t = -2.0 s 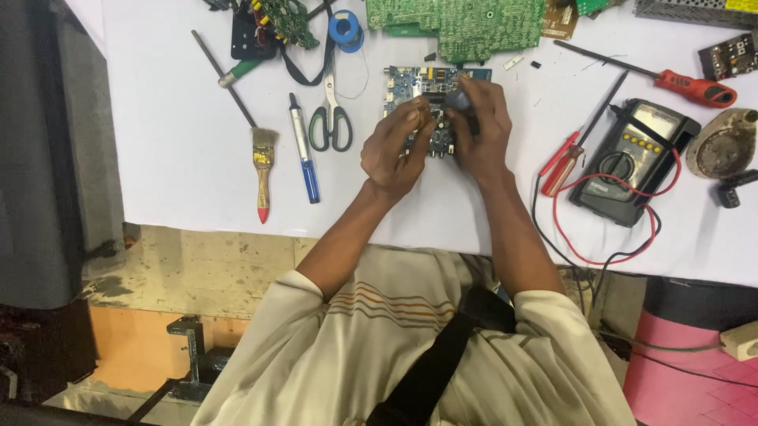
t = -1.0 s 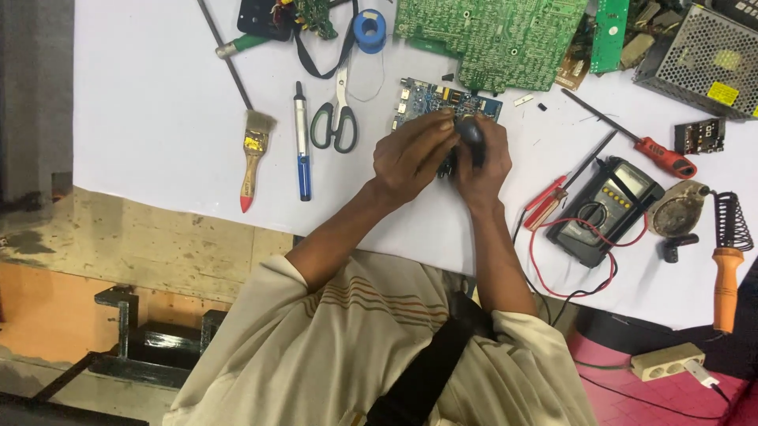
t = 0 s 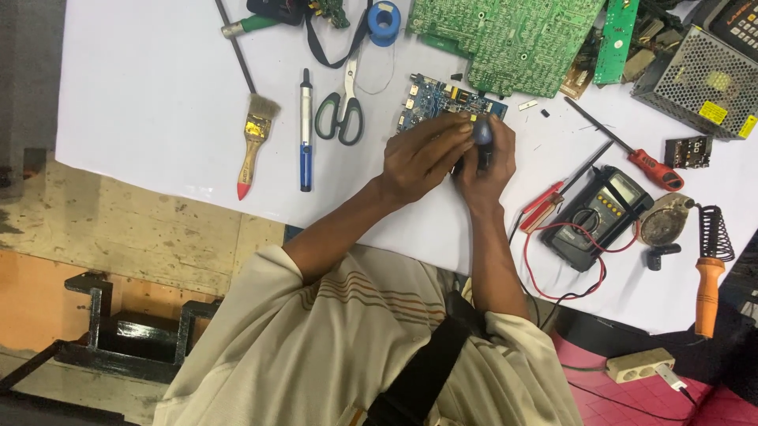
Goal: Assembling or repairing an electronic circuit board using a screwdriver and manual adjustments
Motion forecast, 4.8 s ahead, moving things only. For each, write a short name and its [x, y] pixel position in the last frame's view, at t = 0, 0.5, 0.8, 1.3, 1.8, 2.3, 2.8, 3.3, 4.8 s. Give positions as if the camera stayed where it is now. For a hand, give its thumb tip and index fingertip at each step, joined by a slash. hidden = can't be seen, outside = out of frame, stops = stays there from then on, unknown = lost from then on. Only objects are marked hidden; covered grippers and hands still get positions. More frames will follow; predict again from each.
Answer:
stubby blue screwdriver: [482, 133] [478, 130] [477, 133] [474, 137] [473, 136] [472, 138] [468, 142] [466, 138] [496, 152]
left hand: [467, 141]/[473, 128] [465, 144]/[474, 132] [466, 144]/[473, 133] [463, 146]/[473, 136] [461, 149]/[471, 140] [464, 149]/[473, 142] [466, 145]/[474, 137] [464, 147]/[465, 141] [480, 164]/[487, 159]
right hand: [472, 137]/[494, 117] [465, 137]/[486, 111] [468, 139]/[484, 117] [465, 140]/[478, 122] [461, 140]/[477, 115] [463, 140]/[477, 122] [464, 141]/[474, 126] [462, 141]/[471, 124] [487, 155]/[512, 140]

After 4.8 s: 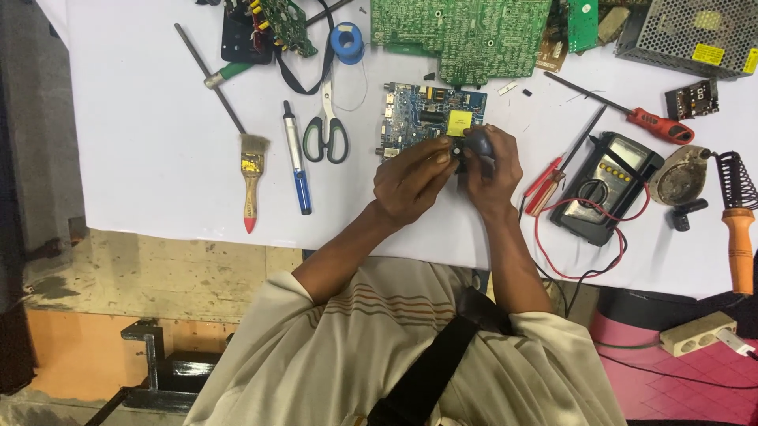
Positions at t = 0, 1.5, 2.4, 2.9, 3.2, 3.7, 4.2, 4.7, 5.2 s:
stubby blue screwdriver: [476, 143] [477, 140] [473, 138] [473, 141] [470, 139] [463, 142] stops
right hand: [469, 147]/[488, 129] [473, 144]/[484, 124] [470, 143]/[479, 125] [471, 143]/[482, 122] [471, 142]/[477, 124] [462, 145]/[470, 129] [459, 142]/[468, 125] stops

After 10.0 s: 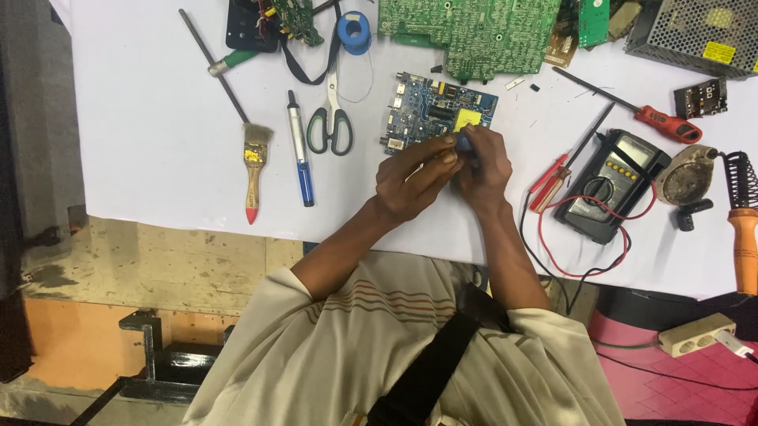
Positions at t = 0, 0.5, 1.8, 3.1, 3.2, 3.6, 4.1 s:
stubby blue screwdriver: [464, 142] [478, 142] [455, 132] [455, 129] [454, 130] [458, 128] [508, 124]
left hand: [454, 158]/[460, 155] [445, 157]/[447, 151] [448, 145]/[448, 140] [446, 144]/[444, 139] [446, 145]/[445, 140] [444, 146]/[442, 141] [439, 146]/[431, 140]
right hand: [457, 145]/[468, 129] [469, 143]/[489, 126] [451, 131]/[453, 115] [453, 135]/[462, 113] [452, 133]/[461, 111] [455, 131]/[464, 112] [499, 132]/[538, 109]

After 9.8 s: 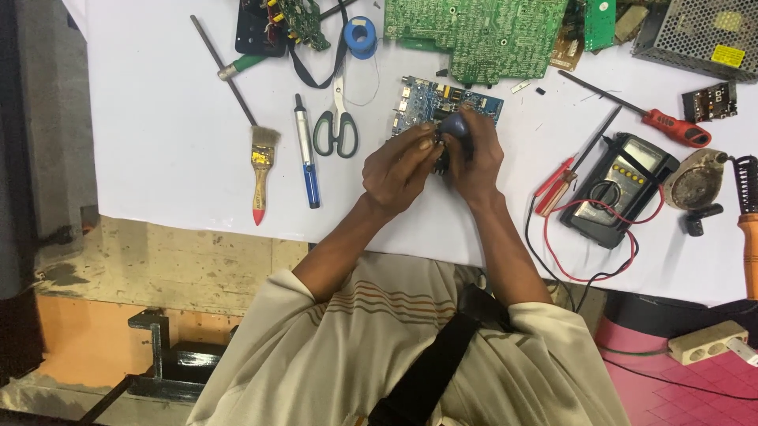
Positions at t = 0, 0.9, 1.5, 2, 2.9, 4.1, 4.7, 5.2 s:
stubby blue screwdriver: [452, 125] [452, 134] [534, 150] [530, 144] stops
left hand: [437, 145]/[432, 143] [430, 148]/[426, 148] [391, 170]/[373, 180] [385, 163]/[383, 164] [397, 312]/[320, 279] [408, 229]/[358, 195] [396, 268]/[364, 254] [339, 265]/[328, 265]
right hand: [449, 132]/[462, 107] [450, 138]/[456, 121] [528, 170]/[520, 160] [458, 181]/[473, 146] [567, 261]/[591, 237] [573, 317]/[558, 299] [598, 314]/[589, 315] [723, 352]/[729, 387]

